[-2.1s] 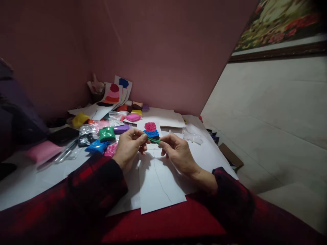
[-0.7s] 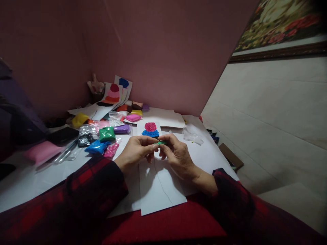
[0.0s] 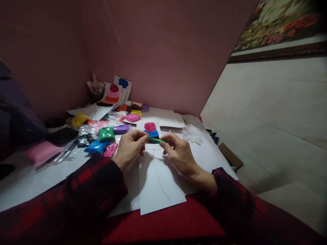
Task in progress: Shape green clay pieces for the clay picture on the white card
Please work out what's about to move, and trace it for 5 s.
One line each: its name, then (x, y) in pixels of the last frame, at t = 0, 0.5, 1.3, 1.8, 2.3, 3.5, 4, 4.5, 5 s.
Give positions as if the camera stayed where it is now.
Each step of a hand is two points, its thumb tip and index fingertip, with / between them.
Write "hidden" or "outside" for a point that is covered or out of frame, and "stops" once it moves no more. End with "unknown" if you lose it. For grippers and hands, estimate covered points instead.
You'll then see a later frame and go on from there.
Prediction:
left hand: (152, 136)/(150, 138) (162, 142)/(160, 138) (154, 136)/(150, 135) (162, 145)/(156, 140) (163, 140)/(157, 147) (163, 141)/(155, 149) (165, 146)/(160, 147) (161, 141)/(155, 145) (152, 136)/(150, 136)

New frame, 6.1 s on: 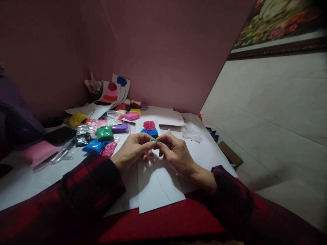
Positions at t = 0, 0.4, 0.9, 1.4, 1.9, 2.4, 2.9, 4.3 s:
left hand: (160, 142)/(154, 144) (158, 144)/(155, 145) (159, 144)/(155, 146) (161, 146)/(156, 147) (160, 147)/(156, 150) (160, 148)/(159, 147) (159, 146)/(159, 147) (150, 137)/(150, 135)

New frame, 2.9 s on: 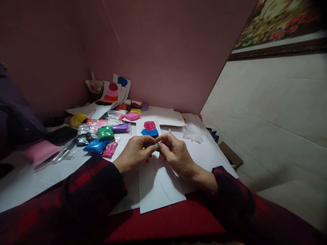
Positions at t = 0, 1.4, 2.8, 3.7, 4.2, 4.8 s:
left hand: (160, 146)/(160, 147) (151, 137)/(151, 135) (161, 141)/(164, 144) (158, 144)/(160, 143) (162, 145)/(162, 142) (162, 146)/(160, 145)

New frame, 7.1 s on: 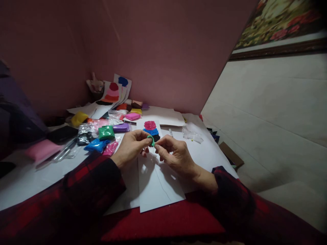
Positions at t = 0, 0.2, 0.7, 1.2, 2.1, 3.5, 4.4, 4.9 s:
small piece of green clay: (152, 140) (153, 140) (153, 140) (153, 140) (157, 142) (158, 144) (152, 138) (159, 142)
left hand: (157, 141)/(153, 140) (157, 141)/(153, 140) (157, 141)/(155, 141) (157, 140)/(154, 140) (161, 143)/(156, 139) (162, 143)/(157, 144) (151, 131)/(146, 131) (162, 142)/(161, 141)
right hand: (156, 147)/(156, 149) (155, 147)/(157, 149) (155, 148)/(156, 149) (158, 143)/(159, 145) (160, 139)/(158, 140) (155, 148)/(156, 146) (159, 142)/(162, 143) (152, 147)/(157, 142)

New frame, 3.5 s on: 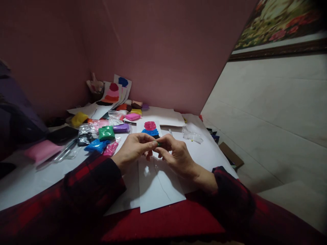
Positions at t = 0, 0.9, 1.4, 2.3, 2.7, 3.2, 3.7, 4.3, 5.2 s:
small piece of green clay: (158, 144) (152, 138) (159, 142) (158, 145) (158, 145) (157, 145) (156, 145) (156, 146) (154, 149)
left hand: (162, 143)/(157, 145) (151, 131)/(146, 132) (162, 142)/(161, 142) (162, 141)/(158, 147) (162, 142)/(158, 148) (158, 145)/(156, 145) (158, 142)/(156, 142) (159, 142)/(155, 143) (157, 144)/(156, 146)
right hand: (155, 148)/(156, 146) (159, 142)/(162, 143) (152, 147)/(157, 142) (157, 147)/(155, 145) (156, 147)/(154, 145) (155, 149)/(155, 146) (155, 148)/(154, 146) (155, 148)/(155, 146) (154, 152)/(154, 150)

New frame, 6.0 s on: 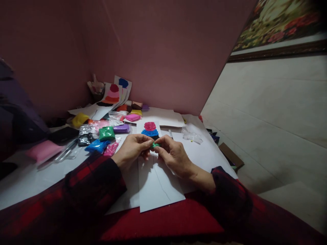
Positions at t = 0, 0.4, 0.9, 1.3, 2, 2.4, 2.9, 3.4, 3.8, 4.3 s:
left hand: (158, 142)/(155, 144) (152, 136)/(151, 138) (160, 143)/(156, 144) (161, 142)/(159, 146) (162, 142)/(157, 147) (161, 142)/(155, 148) (153, 132)/(148, 138) (161, 141)/(161, 141) (160, 140)/(157, 146) (161, 142)/(155, 145)
right hand: (155, 147)/(155, 146) (157, 143)/(159, 142) (158, 141)/(158, 141) (155, 144)/(154, 140) (155, 145)/(155, 145) (156, 145)/(156, 146) (160, 140)/(161, 141) (154, 144)/(157, 141) (156, 142)/(158, 140) (155, 146)/(160, 148)

